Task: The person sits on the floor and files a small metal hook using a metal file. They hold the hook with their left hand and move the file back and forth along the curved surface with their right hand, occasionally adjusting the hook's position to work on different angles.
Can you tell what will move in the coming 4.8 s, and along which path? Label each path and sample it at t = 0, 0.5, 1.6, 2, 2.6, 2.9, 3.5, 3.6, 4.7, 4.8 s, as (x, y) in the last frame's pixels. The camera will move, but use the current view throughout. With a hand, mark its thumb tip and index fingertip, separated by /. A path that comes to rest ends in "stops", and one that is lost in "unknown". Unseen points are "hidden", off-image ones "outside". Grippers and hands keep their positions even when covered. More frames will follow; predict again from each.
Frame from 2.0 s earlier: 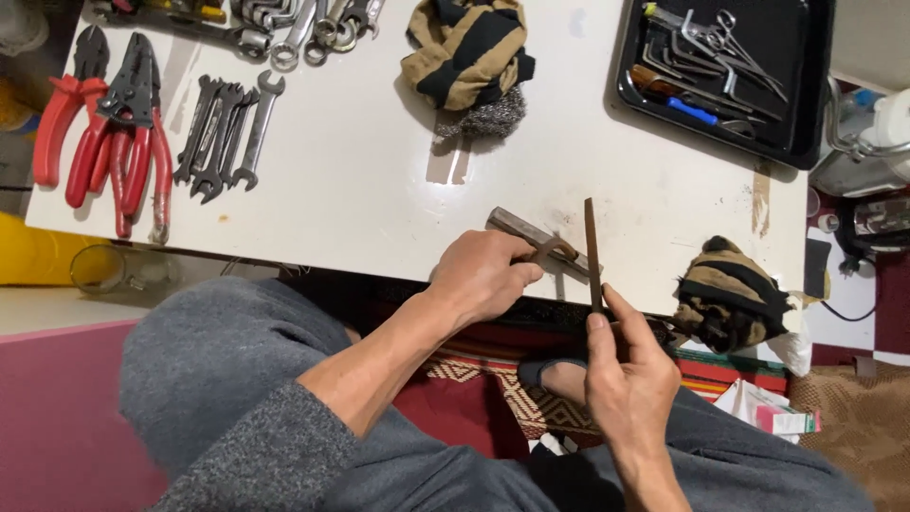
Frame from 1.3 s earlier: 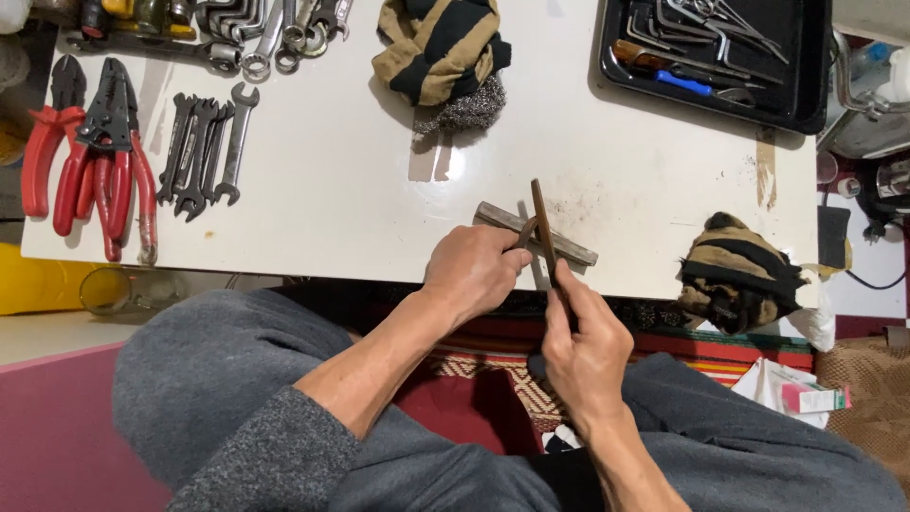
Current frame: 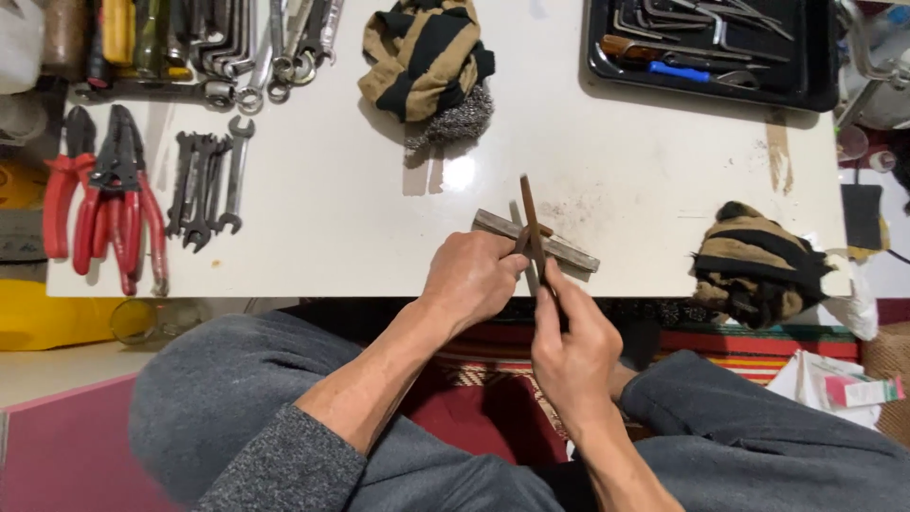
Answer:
right hand: (540, 289)/(542, 266) (540, 294)/(538, 268) (537, 293)/(547, 261) (543, 308)/(554, 275) (537, 305)/(547, 272) (538, 314)/(547, 279) (526, 302)/(531, 274) (528, 302)/(533, 275) (533, 278)/(537, 256) (527, 288)/(531, 265)

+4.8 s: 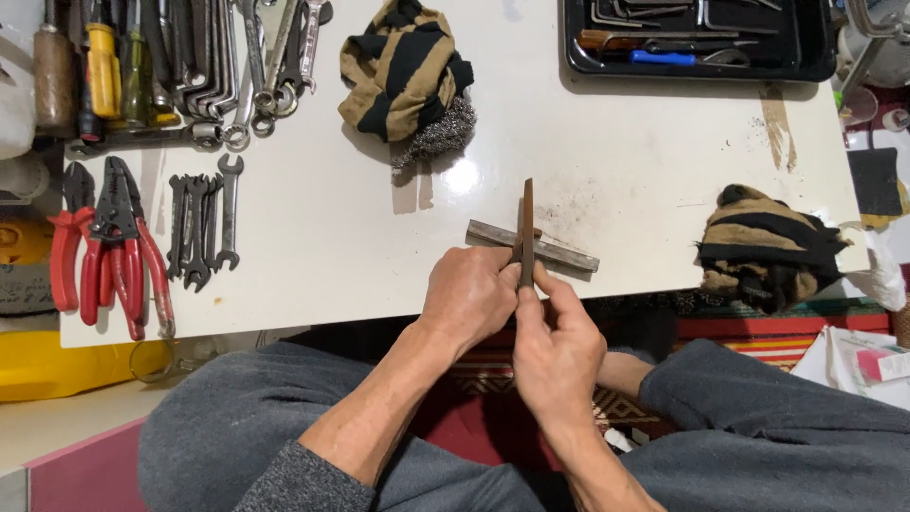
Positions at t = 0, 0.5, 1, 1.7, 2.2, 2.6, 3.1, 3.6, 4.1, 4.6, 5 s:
flat metal file: (528, 235) (536, 229) (535, 244) (534, 239) (535, 248) (533, 232) (531, 238) (531, 233) (539, 228) (545, 234) (550, 249)
left hand: (519, 271)/(519, 272) (515, 273)/(514, 277) (512, 273)/(511, 292) (512, 274)/(512, 285) (516, 273)/(511, 270) (513, 273)/(509, 272) (517, 275)/(515, 267) (516, 276)/(513, 271) (517, 277)/(515, 276) (522, 278)/(522, 272) (520, 283)/(522, 280)
right hand: (523, 293)/(527, 269) (533, 282)/(535, 259) (529, 311)/(538, 278) (534, 298)/(541, 267) (531, 304)/(535, 277) (534, 285)/(538, 259) (530, 293)/(533, 268) (530, 290)/(532, 263) (543, 280)/(546, 255) (550, 300)/(559, 265) (562, 311)/(564, 278)

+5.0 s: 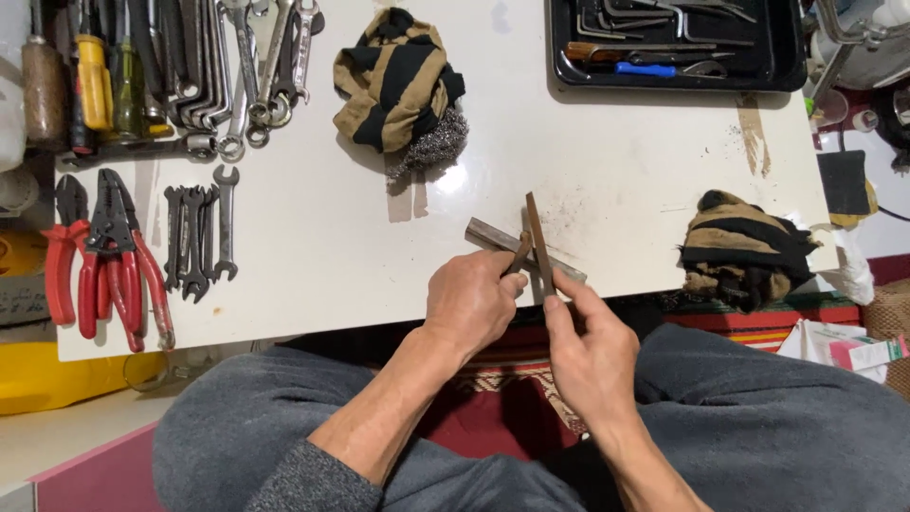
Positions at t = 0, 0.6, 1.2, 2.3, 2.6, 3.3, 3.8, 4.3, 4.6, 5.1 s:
flat metal file: (540, 247) (546, 270) (537, 246) (531, 251) (533, 243) (528, 220) (526, 238) (533, 237) (533, 239) (539, 250)
right hand: (554, 307)/(554, 275) (555, 330)/(555, 298) (547, 298)/(545, 271) (539, 309)/(538, 281) (540, 300)/(540, 272) (531, 272)/(530, 245) (532, 303)/(539, 270) (537, 302)/(541, 271) (536, 302)/(545, 272) (537, 312)/(539, 287)

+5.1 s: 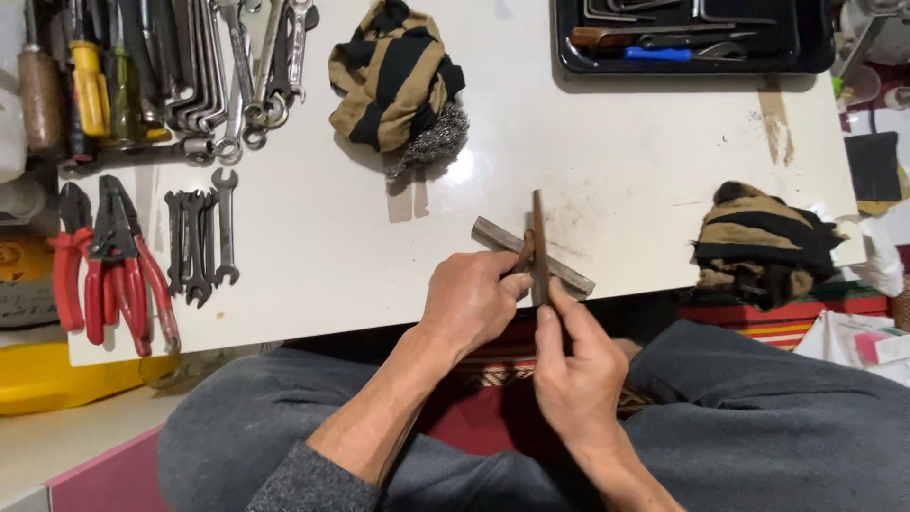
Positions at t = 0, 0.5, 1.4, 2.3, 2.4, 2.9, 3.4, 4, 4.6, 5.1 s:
flat metal file: (540, 246) (531, 231) (523, 245) (524, 216) (526, 223) (557, 224) (537, 236) (547, 236) (536, 237) (535, 226)
right hand: (539, 311)/(541, 285) (540, 291)/(539, 266) (537, 306)/(533, 280) (534, 273)/(533, 250) (535, 280)/(533, 256) (550, 288)/(552, 260) (538, 296)/(539, 273) (544, 295)/(548, 271) (538, 300)/(538, 278) (536, 286)/(536, 265)

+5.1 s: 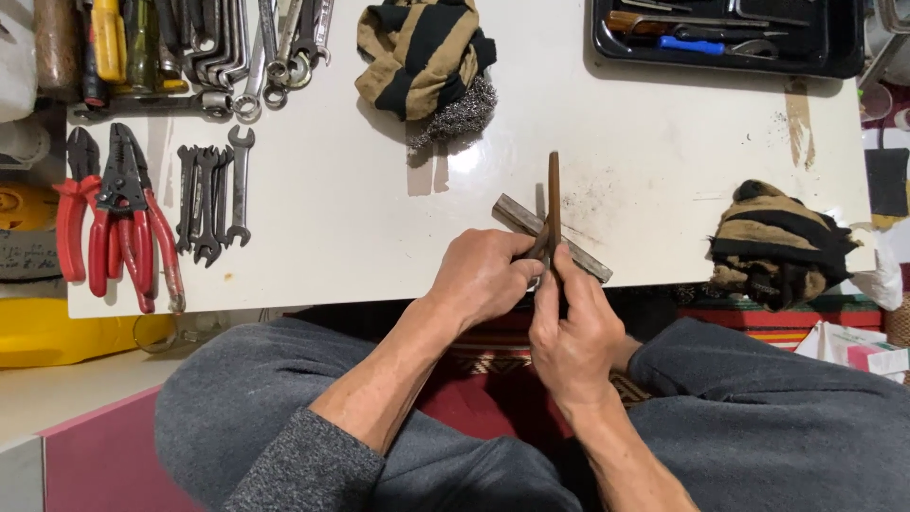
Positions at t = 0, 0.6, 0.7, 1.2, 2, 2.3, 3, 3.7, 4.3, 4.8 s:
flat metal file: (555, 209) (583, 206) (598, 216) (609, 213) (626, 181) (593, 205) (610, 224) (557, 258) (540, 270) (529, 244)
small rusty metal hook: (542, 242) (543, 234) (543, 234) (531, 215) (577, 176) (568, 182) (539, 224) (540, 231) (523, 231) (518, 235)
left hand: (534, 271)/(535, 251) (530, 268)/(533, 266) (530, 269)/(530, 269) (521, 255)/(524, 235) (551, 197)/(576, 192) (555, 213)/(566, 195) (523, 244)/(537, 233) (525, 262)/(540, 237) (509, 259)/(522, 241) (504, 263)/(518, 242)
right hand: (551, 270)/(553, 249) (575, 280)/(596, 246) (584, 292)/(607, 256) (568, 264)/(622, 235) (637, 262)/(619, 232) (610, 302)/(604, 254) (616, 300)/(611, 267) (562, 339)/(565, 299) (543, 340)/(542, 304) (541, 311)/(538, 278)

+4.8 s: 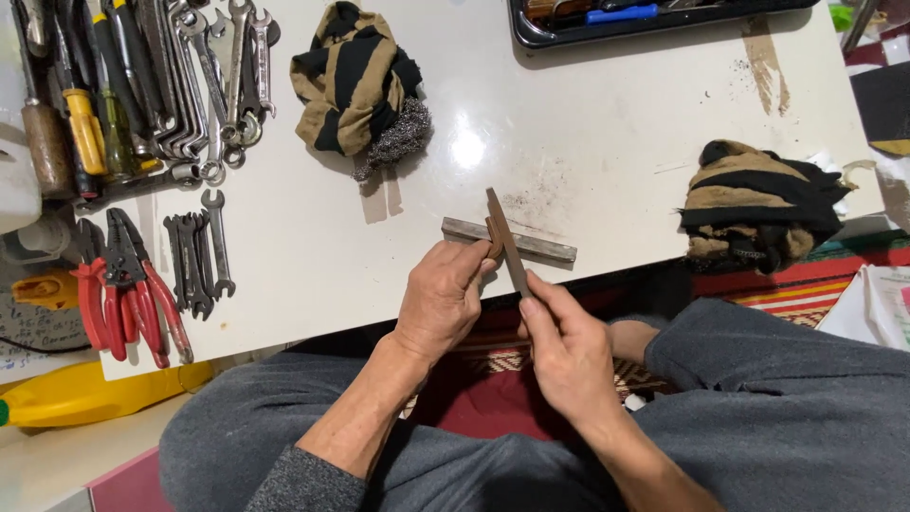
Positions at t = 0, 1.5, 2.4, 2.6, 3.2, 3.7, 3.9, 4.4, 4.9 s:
flat metal file: (508, 243) (529, 267) (512, 255) (510, 249) (510, 233) (509, 240) (511, 228) (511, 239) (507, 225)
left hand: (485, 267)/(493, 244) (474, 264)/(492, 241) (474, 245)/(488, 242) (475, 246)/(487, 244) (476, 246)/(490, 242) (462, 261)/(490, 234) (477, 243)/(489, 244) stops
right hand: (528, 311)/(524, 275) (543, 340)/(547, 300) (531, 323)/(529, 291) (535, 308)/(533, 278) (533, 288)/(531, 261) (533, 310)/(529, 277) (530, 284)/(529, 258) (524, 304)/(526, 273) (524, 280)/(524, 254)

